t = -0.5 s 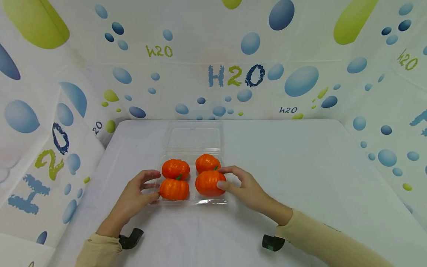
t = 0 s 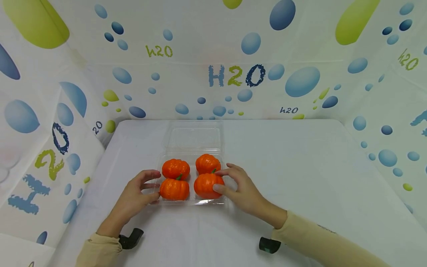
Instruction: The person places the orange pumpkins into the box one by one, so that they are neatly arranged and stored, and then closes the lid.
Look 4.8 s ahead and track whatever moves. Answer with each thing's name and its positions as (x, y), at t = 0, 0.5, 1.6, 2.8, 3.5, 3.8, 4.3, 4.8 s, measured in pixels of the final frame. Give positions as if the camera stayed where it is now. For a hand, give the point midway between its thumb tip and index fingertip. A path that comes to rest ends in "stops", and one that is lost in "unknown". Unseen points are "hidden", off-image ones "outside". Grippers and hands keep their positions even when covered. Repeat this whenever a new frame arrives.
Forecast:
left hand: (156, 183) (156, 183) (155, 181) (141, 137) (128, 109) (126, 120) (135, 128) (141, 130)
right hand: (209, 180) (207, 182) (206, 185) (209, 157) (223, 110) (229, 114) (229, 127) unknown

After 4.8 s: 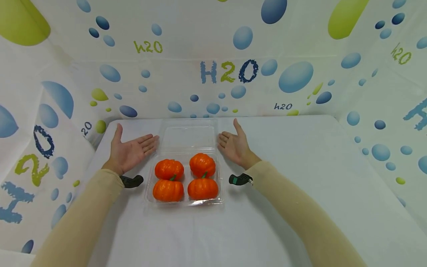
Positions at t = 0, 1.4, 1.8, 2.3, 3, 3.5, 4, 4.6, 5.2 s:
clear plastic box with hinged lid: (187, 169) (184, 168) (183, 170) (182, 178) (182, 180) (182, 181) (182, 181) (182, 181) hidden
left hand: (132, 130) (121, 120) (128, 138) (132, 159) (135, 187) (137, 195) (136, 206) (136, 208) unknown

